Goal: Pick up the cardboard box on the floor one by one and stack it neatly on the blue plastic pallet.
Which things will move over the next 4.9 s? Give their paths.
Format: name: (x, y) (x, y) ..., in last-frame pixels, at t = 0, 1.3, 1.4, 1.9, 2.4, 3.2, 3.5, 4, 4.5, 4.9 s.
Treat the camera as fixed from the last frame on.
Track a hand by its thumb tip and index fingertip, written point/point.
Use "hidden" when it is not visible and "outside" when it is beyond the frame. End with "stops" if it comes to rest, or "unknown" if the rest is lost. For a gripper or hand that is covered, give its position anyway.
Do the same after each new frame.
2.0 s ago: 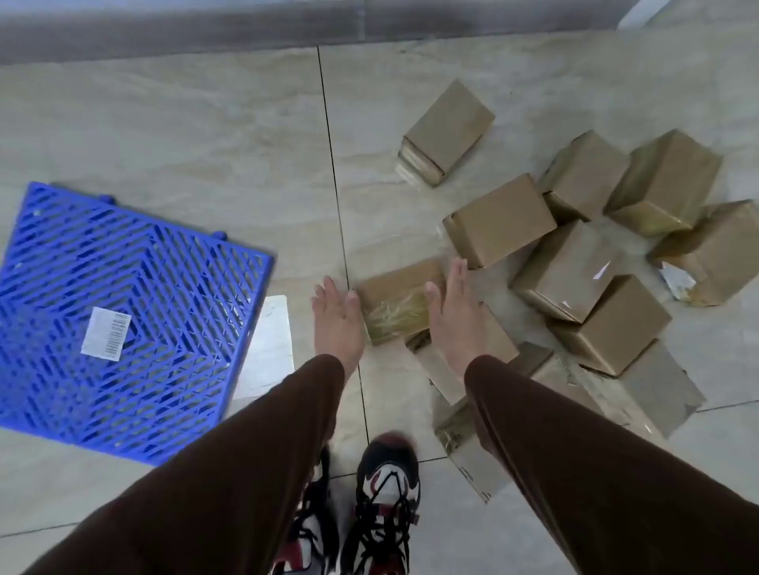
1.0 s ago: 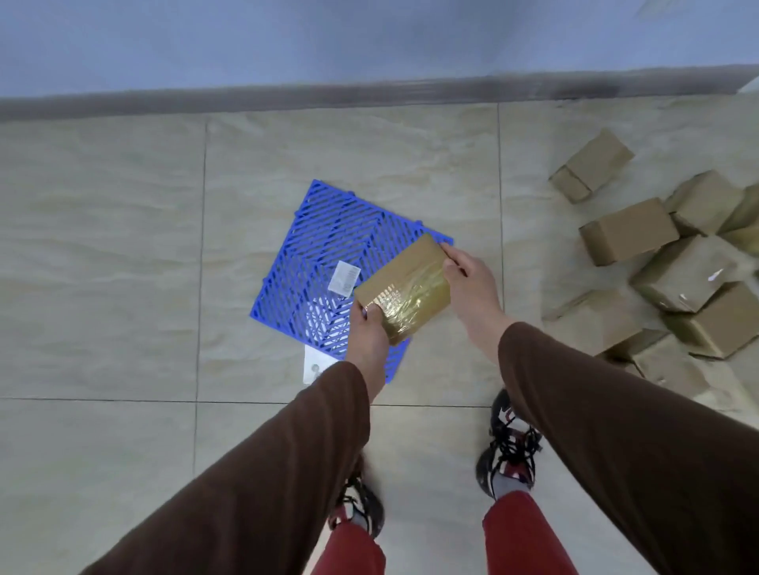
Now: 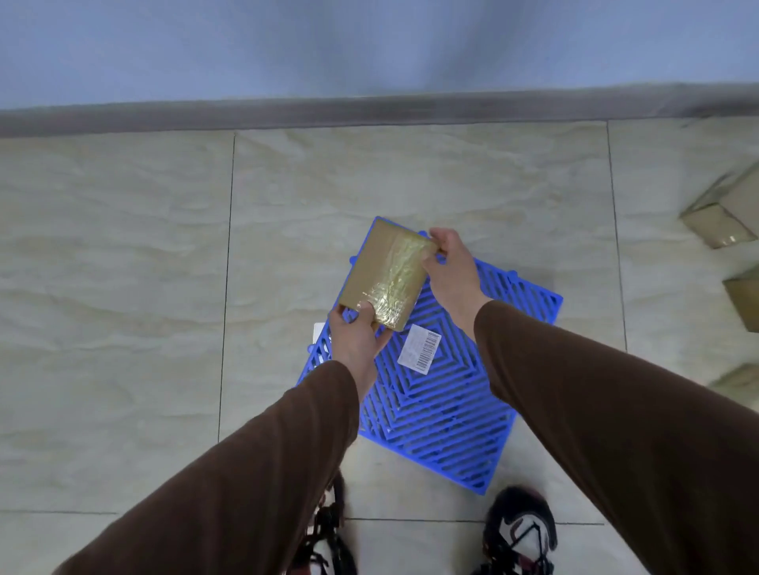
cardboard box with shiny yellow tape: (387, 274) (379, 259) stops
plain brown cardboard box: outside outside outside outside outside outside outside outside (705, 527) (571, 380)
left hand: (367, 304)/(351, 298) (570, 406)/(508, 379) (636, 428)/(556, 389) outside outside outside/(737, 484) outside outside (636, 552)/(620, 502) (527, 408)/(507, 374)
right hand: (427, 255)/(426, 234) (707, 398)/(701, 371) outside outside outside outside outside outside outside/(739, 520) (604, 425)/(604, 375)

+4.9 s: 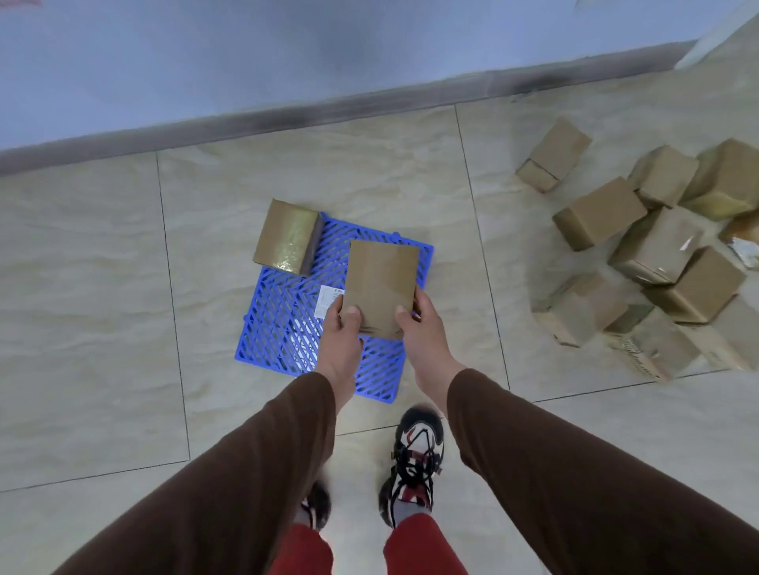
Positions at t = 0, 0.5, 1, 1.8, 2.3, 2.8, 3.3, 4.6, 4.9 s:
plain brown cardboard box: (381, 288) (348, 258) (338, 248) stops
brown cardboard box with clear tape: (580, 308) (580, 308) (580, 308) (580, 308) (580, 308) (580, 308) (580, 308) (461, 277) (407, 281)
left hand: (354, 309)/(350, 294) (333, 277)/(325, 275) (324, 268)/(328, 271) (366, 299)/(370, 307) (514, 350)/(512, 361) (598, 381)/(581, 389) (564, 289)/(538, 263) (446, 287)/(425, 279) (395, 295)/(381, 288)
right hand: (401, 311)/(407, 283) (357, 275)/(369, 258) (347, 266)/(364, 251) (427, 303)/(450, 293) (605, 395)/(616, 385) (687, 425)/(668, 414) (663, 364)/(670, 378) (477, 290)/(473, 286) (420, 292)/(416, 294)

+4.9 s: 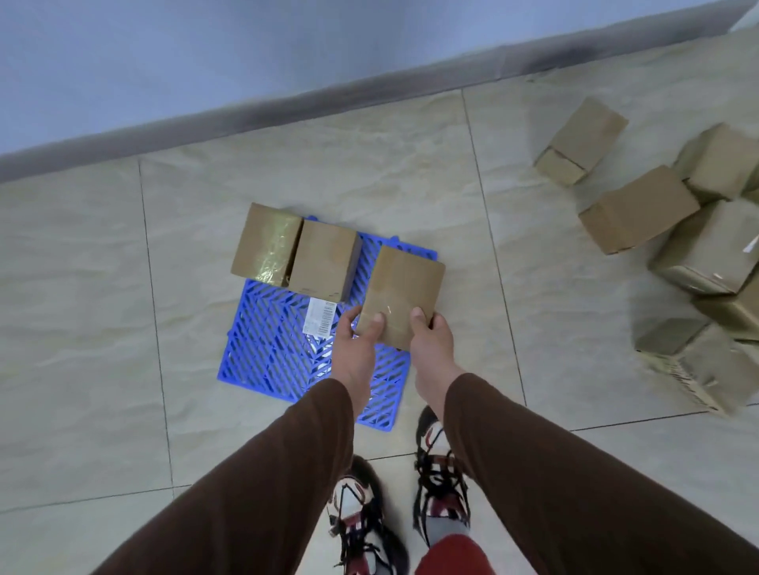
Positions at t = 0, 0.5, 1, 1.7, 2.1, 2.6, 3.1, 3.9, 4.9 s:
brown cardboard box with clear tape: (401, 296) (388, 277) (382, 274) stops
worn taped cardboard box with print: (702, 364) (702, 364) (702, 364) (702, 364) (702, 364) (702, 364) (695, 368) (654, 347) (266, 366)
left hand: (383, 315)/(368, 306) (375, 301)/(375, 302) (370, 297)/(369, 301) (500, 347)/(475, 338) (716, 419)/(659, 403) (711, 372)/(669, 361) (707, 326)/(670, 310) (651, 346)/(682, 343) (215, 406)/(222, 388)
right hand: (414, 310)/(411, 312) (402, 286)/(404, 283) (393, 282)/(404, 277) (636, 384)/(629, 377) outside outside outside (756, 337)/(721, 322) (292, 348)/(289, 316)

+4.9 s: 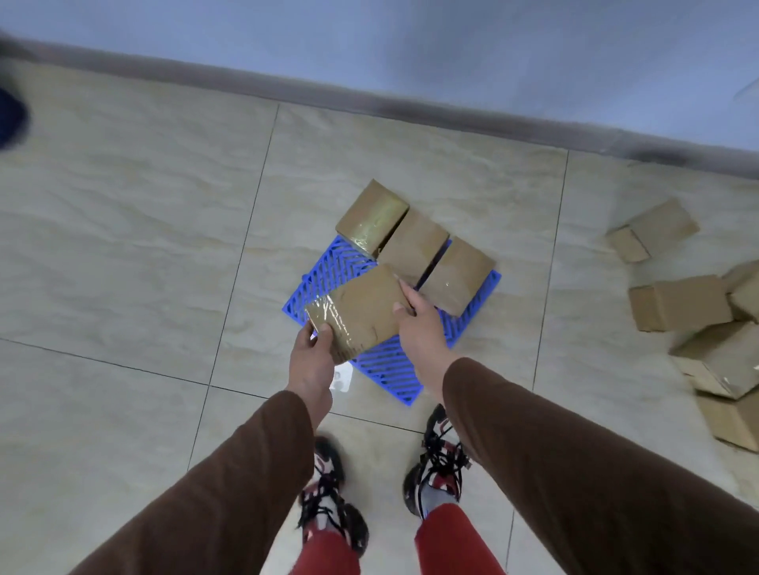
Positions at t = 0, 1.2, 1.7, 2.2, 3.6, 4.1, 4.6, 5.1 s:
worn taped cardboard box with print: (359, 312) (332, 276) stops
small narrow cardboard box: (653, 230) (653, 230) (653, 230) (653, 230) (653, 230) (656, 230) (685, 211) (568, 295)
left hand: (328, 325)/(329, 315) (317, 292)/(310, 291) (370, 287)/(354, 263) (558, 321)/(534, 289) (637, 201)/(601, 187) (639, 218)/(616, 240) (676, 201)/(655, 204) (540, 294)/(531, 298)
right hand: (397, 305)/(398, 280) (352, 275)/(358, 270) (462, 330)/(475, 324) (668, 402)/(671, 393) outside (696, 208)/(672, 219) (732, 195)/(709, 192) (617, 282)/(607, 278)

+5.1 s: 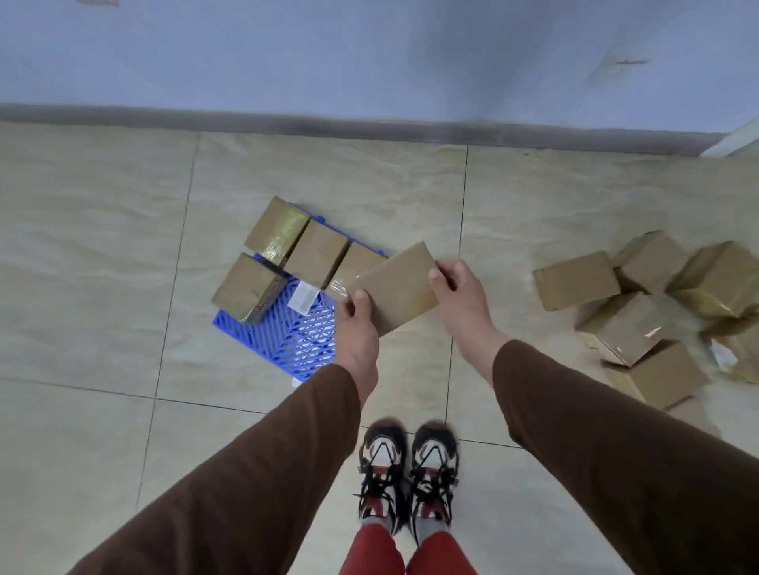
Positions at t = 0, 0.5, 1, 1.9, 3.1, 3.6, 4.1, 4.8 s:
small narrow cardboard box: (394, 288) (297, 324) (276, 322) (284, 309) stops
pale grayish cardboard box: (694, 417) (694, 417) (694, 417) (694, 417) (694, 417) (694, 417) (694, 417) (719, 455)
left hand: (359, 290)/(365, 293) (264, 334)/(280, 340) (255, 334)/(264, 338) (266, 323)/(270, 330) (607, 472)/(579, 441) (685, 479)/(655, 458) (658, 435)/(615, 418) (698, 454)/(678, 441)
right hand: (433, 272)/(430, 270) (320, 309)/(320, 292) (293, 312)/(299, 307) (300, 312)/(324, 303) (682, 547)/(680, 533) outside outside (753, 447)/(730, 432)

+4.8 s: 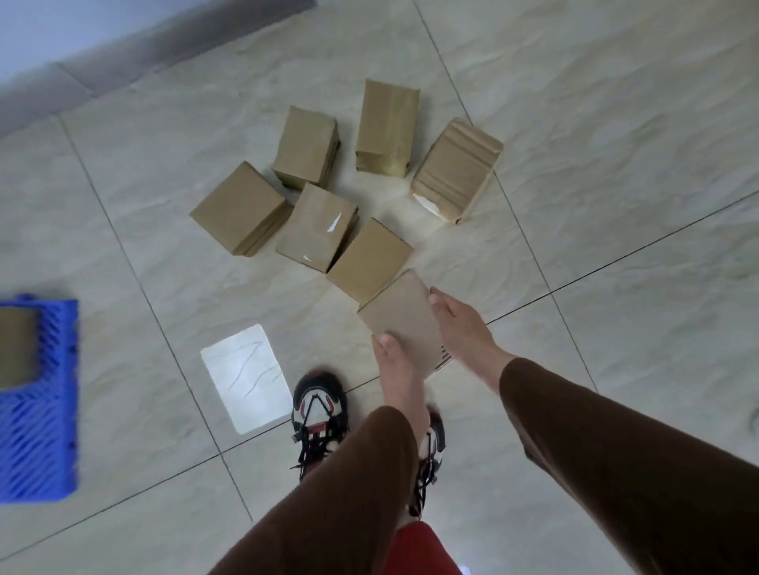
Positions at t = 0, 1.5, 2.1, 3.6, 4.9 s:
pale grayish cardboard box: (404, 322) outside outside outside outside
left hand: (382, 335)/(385, 327) outside outside outside (139, 233)/(143, 238)
right hand: (434, 294)/(429, 286) outside outside outside/(68, 559) (280, 170)/(302, 165)

